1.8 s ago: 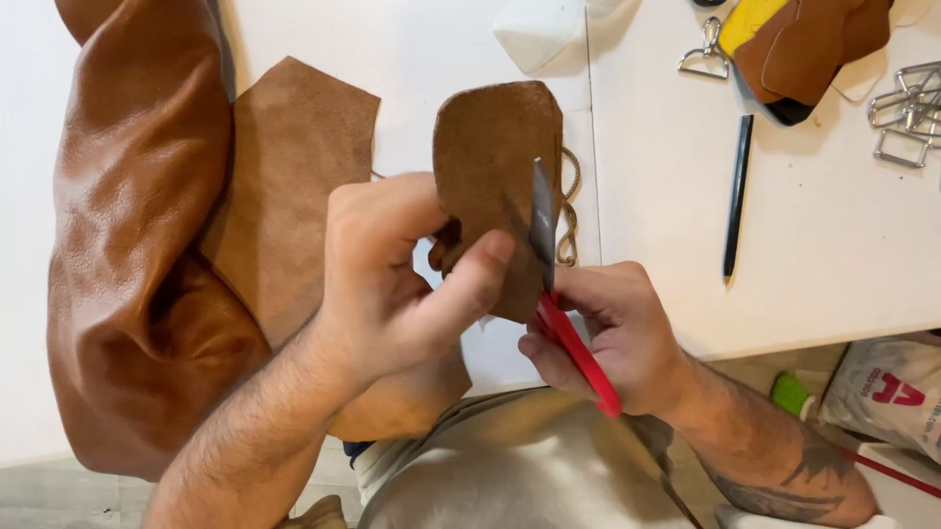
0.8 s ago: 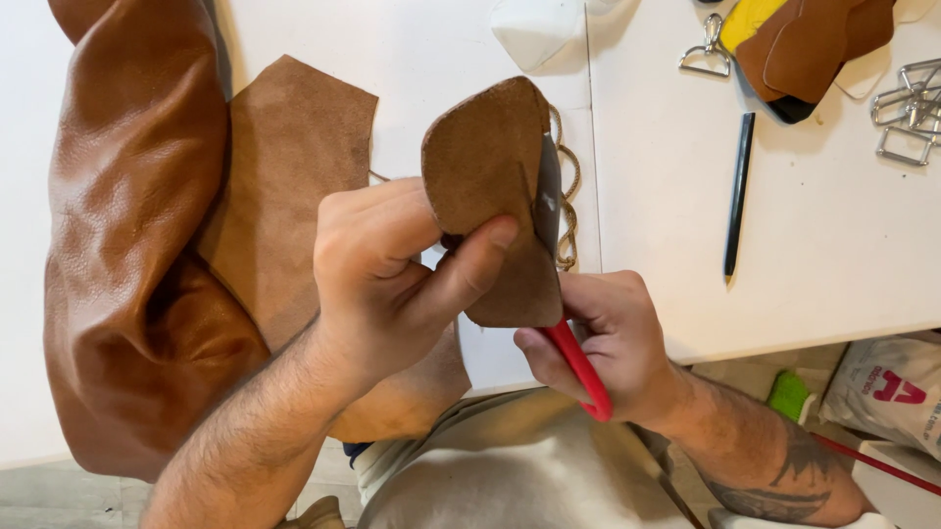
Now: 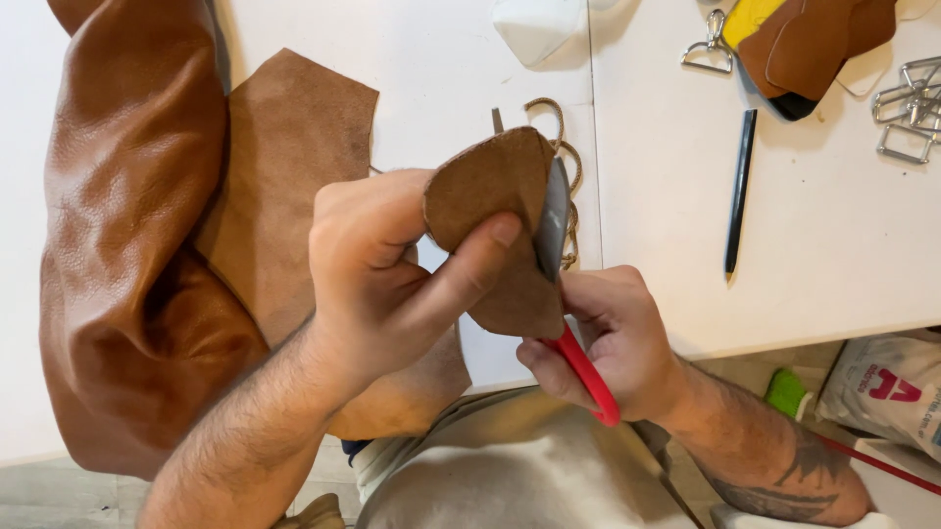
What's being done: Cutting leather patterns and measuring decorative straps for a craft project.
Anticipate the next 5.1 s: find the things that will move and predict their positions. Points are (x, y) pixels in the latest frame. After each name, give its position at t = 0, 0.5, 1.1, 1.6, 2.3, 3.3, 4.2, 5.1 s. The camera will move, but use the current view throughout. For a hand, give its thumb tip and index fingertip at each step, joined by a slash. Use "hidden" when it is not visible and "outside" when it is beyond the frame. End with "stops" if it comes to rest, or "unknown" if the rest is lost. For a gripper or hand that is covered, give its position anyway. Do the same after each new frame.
red-handled scissors: (562, 323) (570, 279) (557, 288) (549, 290) stops
brown leather cutout: (503, 228) (517, 246) (525, 258) (517, 259) (500, 251) (496, 257) (497, 253) (495, 265)
left hand: (505, 228)/(481, 235) (517, 247)/(502, 230) (514, 252)/(500, 274) (522, 239)/(504, 247) (508, 238)/(478, 234) (519, 243)/(506, 235) (519, 234)/(503, 232) (525, 257)/(520, 247)
right hand: (531, 358)/(555, 350) (526, 351)/(546, 348) (516, 335)/(509, 291) (512, 341)/(513, 337) (518, 347)/(529, 344) (546, 350)/(532, 323) (538, 343)/(540, 330) (538, 346)/(536, 323)

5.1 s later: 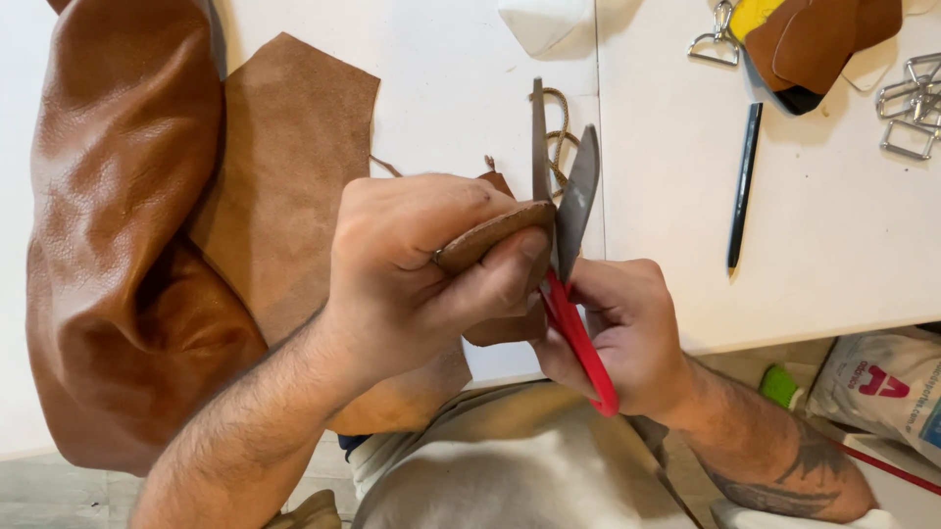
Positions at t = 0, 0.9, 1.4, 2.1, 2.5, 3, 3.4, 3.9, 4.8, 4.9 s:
red-handled scissors: (554, 289) (629, 246) (648, 131) (732, 118) stops
brown leather cutout: (503, 257) (491, 236) outside (680, 259) outside outside outside outside outside outside
left hand: (534, 249)/(529, 239) (523, 206)/(514, 217) outside (657, 242)/(695, 220) (625, 195)/(634, 150) (593, 181)/(612, 134) (640, 192)/(666, 145) (676, 178)/(730, 119) (775, 254)/(786, 160) (783, 234)/(799, 205)
right hand: (542, 341)/(540, 318) (589, 300)/(589, 246) (669, 203)/(659, 82) (704, 216)/(726, 181) outside (894, 19)/outside outside outside outside outside

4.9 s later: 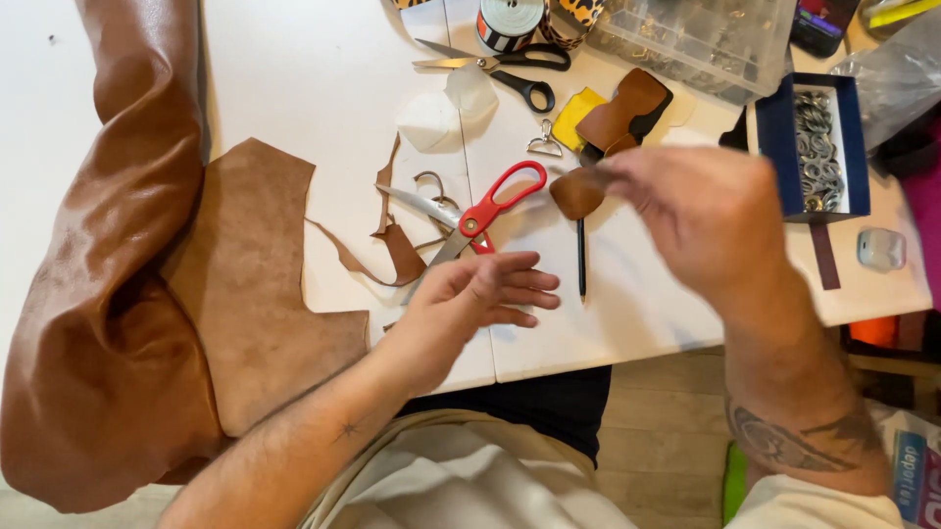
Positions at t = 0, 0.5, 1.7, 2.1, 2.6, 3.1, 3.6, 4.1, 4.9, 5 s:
brown leather cutout: (603, 176) (442, 272) (423, 273) (399, 265) (395, 259) (415, 253) (395, 255) (404, 255) (389, 256) (388, 256)
brown leather cutout: (582, 191) (590, 188) (568, 285) (448, 283) (448, 281) hidden hidden hidden hidden hidden
brown leather cutout: (622, 109) (622, 109) (622, 109) (622, 109) (611, 141) (473, 272) (454, 280) (464, 278) hidden hidden
black leather cutout: hidden hidden hidden hidden hidden (606, 138) (611, 157) (606, 271) (446, 280) (446, 280)
left hand: (489, 263)/(536, 264) (455, 272)/(479, 246) (409, 271)/(457, 236) (450, 298)/(459, 253) (447, 295)/(461, 247) (453, 296)/(459, 262) (457, 296)/(467, 252) (455, 286)/(477, 252) (450, 298)/(459, 258) (450, 298)/(459, 258)
right hand: (607, 178)/(607, 162) (611, 203)/(607, 178) (561, 285)/(552, 267) (596, 131)/(587, 104) (612, 159)/(589, 127) (492, 259)/(489, 228) (618, 178)/(594, 151) (618, 261)/(624, 226) (618, 190)/(590, 158) (617, 179)/(603, 158)

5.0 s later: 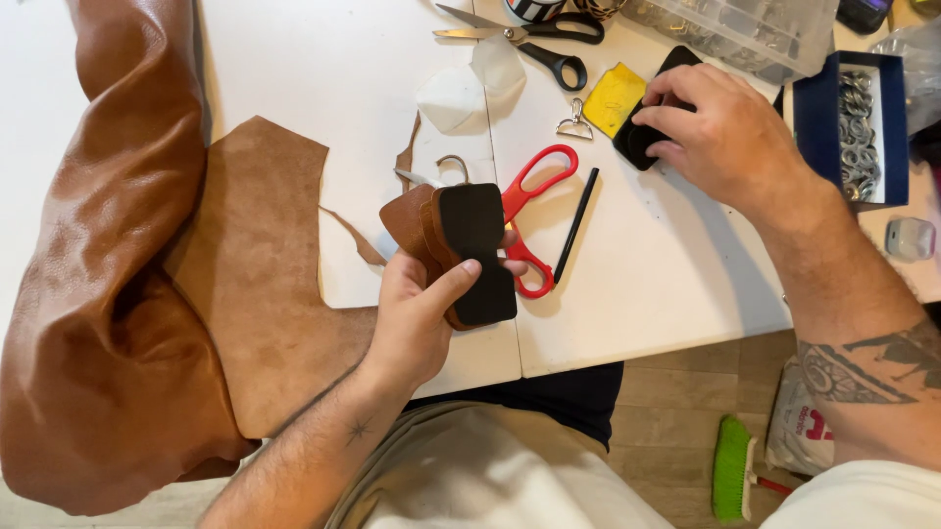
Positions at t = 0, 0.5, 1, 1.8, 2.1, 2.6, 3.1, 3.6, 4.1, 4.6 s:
brown leather cutout: (406, 220) (416, 219) (397, 217) (388, 215) (398, 212) (391, 216) (384, 215) (399, 214) stops
black leather cutout: (654, 112) (580, 278) (479, 247) (467, 248) hidden hidden hidden hidden hidden hidden
black leather cutout: hidden (659, 98) (659, 98) (666, 132) (484, 245) (476, 256) (470, 252) hidden hidden hidden
black leather cutout: hidden hidden hidden (667, 100) (667, 100) (663, 111) (687, 130) (482, 259) stops
black leather cutout: hidden hidden hidden hidden hidden hidden (676, 80) (676, 80) (672, 106) (596, 215)
left hand: (474, 271)/(484, 226) (474, 262)/(493, 230) (470, 273)/(464, 228) (461, 272)/(463, 214) (471, 278)/(448, 188) (474, 274)/(473, 228) (465, 272)/(455, 199) (486, 277)/(469, 199) (480, 274)/(474, 230) (474, 274)/(461, 204)
right hand: (657, 145)/(645, 120) (606, 250)/(605, 218) (701, 78)/(688, 50) (694, 139)/(699, 113) (522, 234)/(524, 209) (672, 157)/(637, 126) (702, 131)/(708, 98) (625, 122)/(630, 114) (681, 120)/(659, 91) (635, 218)/(637, 180)

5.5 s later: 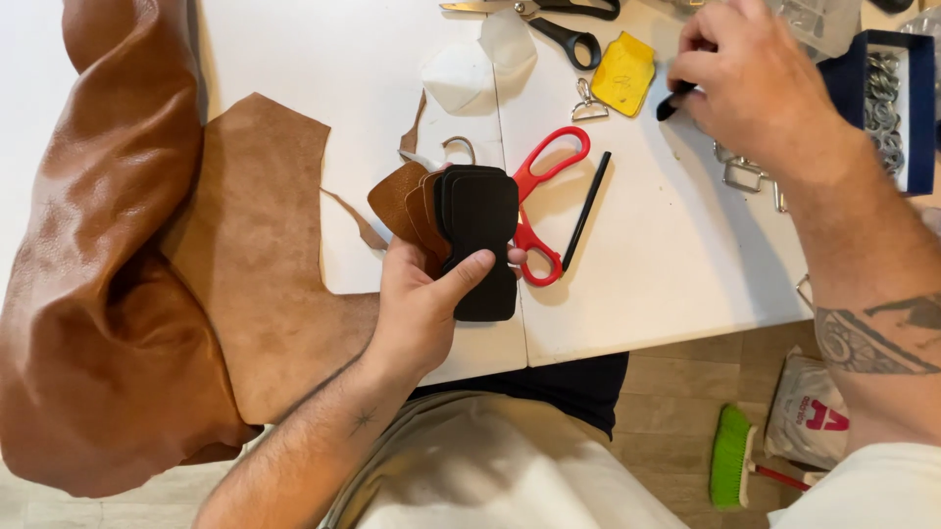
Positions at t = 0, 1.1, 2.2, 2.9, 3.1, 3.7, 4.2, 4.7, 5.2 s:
stack of black and brown leather cutouts: hidden (507, 262) (471, 258) (511, 254) (510, 269) (554, 352) (666, 263) (677, 233) (664, 239)
left hand: (485, 262)/(480, 216) (529, 298)/(517, 223) (492, 270)/(499, 258) (508, 304)/(485, 186) (518, 319)/(492, 192) (522, 400)/(581, 327) (604, 303)/(638, 194) (590, 282)/(654, 173) (581, 261)/(654, 178)
right hand: (690, 90)/(676, 74) (491, 265)/(514, 187) (513, 331)/(531, 284) (476, 303)/(543, 187) (537, 283)/(576, 166) (564, 366)/(541, 256) (660, 279)/(701, 251) (661, 289)/(702, 199) (664, 277)/(664, 212)

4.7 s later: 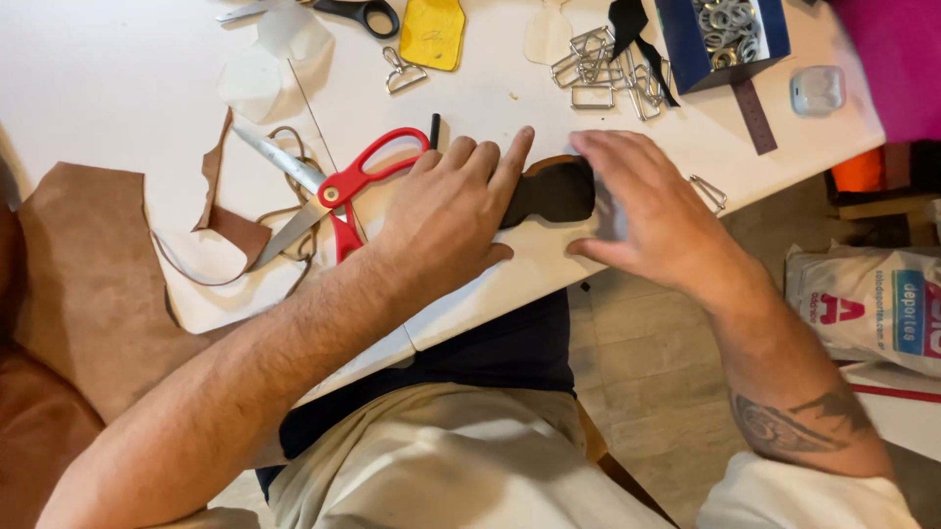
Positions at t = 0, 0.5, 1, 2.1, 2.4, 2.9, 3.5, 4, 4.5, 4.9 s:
large brown leather hide: (59, 316) (59, 316) (59, 316) (59, 316) (59, 316) outside outside outside outside outside
stack of black and brown leather cutouts: (541, 193) (535, 201) (522, 200) (468, 212) stops
left hand: (501, 256)/(521, 128) (488, 236)/(521, 135) (470, 231)/(444, 157) (231, 276)/(141, 211) outside outside outside outside outside outside
right hand: (567, 245)/(573, 143) (571, 231)/(548, 165) (637, 237)/(621, 157) (631, 197)/(646, 166) (536, 267)/(542, 265) (412, 290)/(412, 282) (248, 362)/(210, 341) (354, 347)/(329, 332) (405, 314)/(391, 296) (400, 310)/(387, 288)

